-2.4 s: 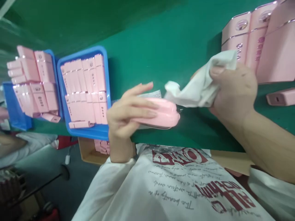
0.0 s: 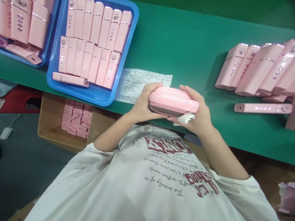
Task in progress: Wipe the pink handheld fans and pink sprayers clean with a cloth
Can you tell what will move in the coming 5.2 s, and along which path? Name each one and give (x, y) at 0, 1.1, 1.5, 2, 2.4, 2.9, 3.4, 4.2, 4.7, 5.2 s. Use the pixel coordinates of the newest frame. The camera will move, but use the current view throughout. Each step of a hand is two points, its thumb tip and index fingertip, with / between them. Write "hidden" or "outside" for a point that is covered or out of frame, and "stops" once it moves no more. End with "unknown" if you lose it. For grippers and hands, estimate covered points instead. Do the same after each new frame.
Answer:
pink rounded device with carry handle: (173, 102) (173, 97) (171, 94) (179, 76) (180, 66) (180, 70) (184, 72) (182, 80) (190, 85) (180, 88)
white wiping cloth: (185, 118) (196, 111) (229, 106) (219, 96) (177, 106) (229, 69) (233, 68) (240, 65) (239, 80) (239, 91)
left hand: (165, 121)/(162, 85) (160, 114)/(167, 83) (164, 115)/(160, 88) (178, 113)/(159, 75) (177, 87)/(160, 67) (171, 69)/(166, 60) (163, 61)/(191, 67) (169, 74)/(192, 73) (166, 75)/(189, 80) (163, 76)/(183, 81)
right hand: (168, 121)/(184, 88) (183, 108)/(187, 89) (256, 93)/(242, 111) (245, 88)/(222, 92) (163, 113)/(167, 93) (216, 92)/(226, 54) unknown

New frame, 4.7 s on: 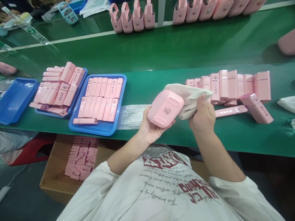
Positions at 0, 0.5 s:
pink rounded device with carry handle: (166, 109) (161, 112)
white wiping cloth: (179, 103) (186, 108)

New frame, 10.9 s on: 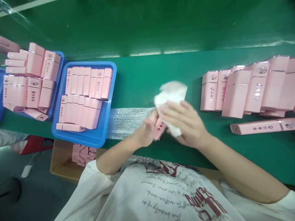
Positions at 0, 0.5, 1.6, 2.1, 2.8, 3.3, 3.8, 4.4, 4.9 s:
white wiping cloth: (171, 103) (187, 107) (181, 107) (177, 99) (186, 109) (187, 108) (163, 113) (170, 120) (172, 112)
pink rectangular sprayer with silver band: (161, 125) (160, 116) (166, 118) (159, 121) (160, 118) (157, 111) (159, 115) (159, 114) (160, 124)
left hand: (143, 113)/(174, 115) (132, 109)/(165, 105) (163, 107)/(172, 116) (136, 102)/(176, 110) (170, 123)/(168, 120) (154, 100)/(168, 109) (158, 108)/(164, 110) (155, 112)/(159, 109) (161, 113)/(164, 115)
right hand: (163, 135)/(155, 125) (198, 98)/(182, 94) (191, 108)/(176, 97) (168, 130)/(163, 113) (204, 91)/(183, 93) (204, 91)/(186, 91) (157, 145)/(148, 131) (165, 144)/(161, 123) (168, 134)/(165, 111)

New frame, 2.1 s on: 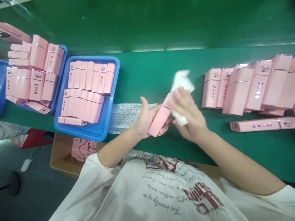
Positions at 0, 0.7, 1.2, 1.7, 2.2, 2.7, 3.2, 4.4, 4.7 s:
white wiping cloth: (181, 93) (188, 105) (189, 104) (166, 107) (173, 114) (176, 106) (157, 118) (165, 153) (166, 147)
pink rectangular sprayer with silver band: (161, 115) (163, 112) (161, 106) (161, 111) (162, 109) (162, 118) hidden (220, 90) (219, 91)
left hand: (139, 97)/(179, 106) (174, 116)/(171, 114) (157, 95)/(171, 104) (161, 104)/(167, 106) (159, 105)/(162, 104) (165, 107)/(166, 111) unknown
right hand: (170, 125)/(167, 107) (207, 87)/(186, 89) (208, 87)/(189, 87) (158, 139)/(150, 124) (167, 137)/(165, 116) (170, 128)/(169, 104) (159, 146)/(146, 137) (162, 150)/(154, 145) (161, 147)/(153, 136)

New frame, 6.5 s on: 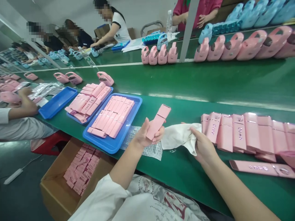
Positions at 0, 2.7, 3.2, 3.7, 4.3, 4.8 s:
white wiping cloth: (181, 137) (170, 129) (194, 128) (192, 130) (183, 129) (193, 129)
pink rectangular sprayer with silver band: (158, 122) hidden (166, 133) (171, 136) stops
left hand: (153, 119)/(165, 124) (156, 122)/(178, 129) (158, 119)/(175, 131) (171, 125)/(181, 134) (173, 127)/(178, 140) (173, 126)/(183, 134)
right hand: (188, 126)/(181, 122) (169, 151)/(164, 135) (199, 127)/(192, 115) (194, 135)/(185, 121) (181, 138)/(178, 123) (197, 129)/(187, 129)

